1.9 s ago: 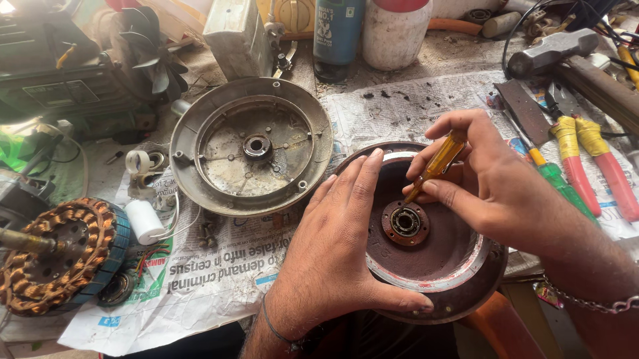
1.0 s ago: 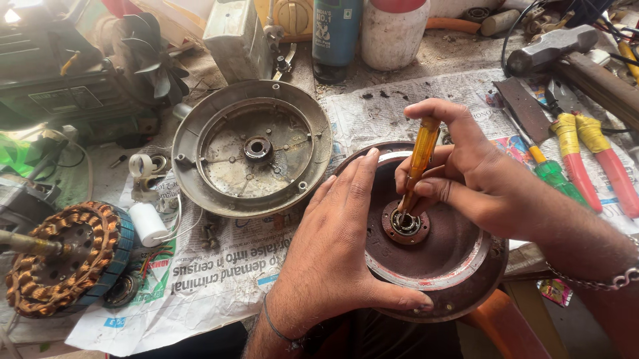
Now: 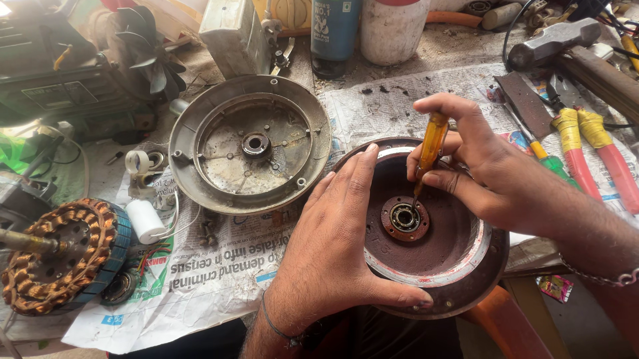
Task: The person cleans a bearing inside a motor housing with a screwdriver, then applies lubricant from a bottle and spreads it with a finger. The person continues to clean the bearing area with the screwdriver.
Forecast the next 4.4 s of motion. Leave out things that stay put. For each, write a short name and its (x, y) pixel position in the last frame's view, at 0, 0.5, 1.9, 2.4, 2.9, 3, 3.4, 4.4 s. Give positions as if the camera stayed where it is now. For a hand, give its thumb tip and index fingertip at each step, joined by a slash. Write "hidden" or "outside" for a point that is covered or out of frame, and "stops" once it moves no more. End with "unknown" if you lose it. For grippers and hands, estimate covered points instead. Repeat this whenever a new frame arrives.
small screwdriver with translucent amber handle: (427, 157) (398, 163) (437, 164) (436, 196) (446, 216) (446, 215) (439, 232) (436, 231)
right hand: (428, 181)/(416, 107) (405, 176)/(374, 112) (432, 178)/(431, 126) (459, 207)/(425, 190) (472, 235)/(449, 212) (457, 233)/(441, 214) (437, 248)/(436, 228) (453, 251)/(446, 230)

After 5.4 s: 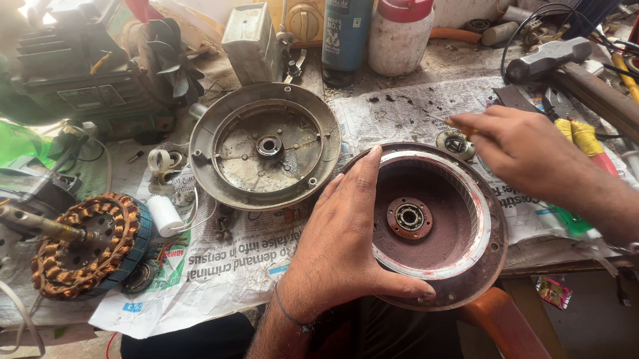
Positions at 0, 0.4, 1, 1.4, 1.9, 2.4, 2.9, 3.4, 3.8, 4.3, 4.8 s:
small screwdriver with translucent amber handle: (469, 131) (461, 126) (465, 130) (457, 125) (483, 132) (490, 133) (528, 159) (451, 225) (445, 214) (438, 195) (431, 173)
right hand: (477, 138)/(460, 118) (472, 135)/(450, 116) (478, 139)/(454, 121) (492, 145)/(457, 122) (508, 145)/(472, 116) (488, 145)/(474, 126) (514, 174)/(494, 159) (465, 247)/(458, 225) (464, 240)/(451, 216) (451, 210)/(430, 197) (430, 196)/(417, 164)

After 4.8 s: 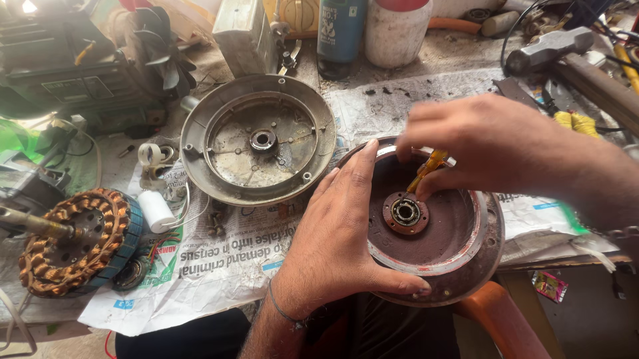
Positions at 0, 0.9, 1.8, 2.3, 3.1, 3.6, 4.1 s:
small screwdriver with translucent amber handle: (428, 168) (400, 179) (474, 200) (474, 239) (476, 237) (478, 244) (468, 221)
right hand: (427, 190)/(414, 158) (407, 199)/(373, 148) (468, 216)/(494, 185) (456, 241)/(497, 232) (465, 241)/(502, 236) (462, 238)/(506, 239) (456, 222)/(492, 216)

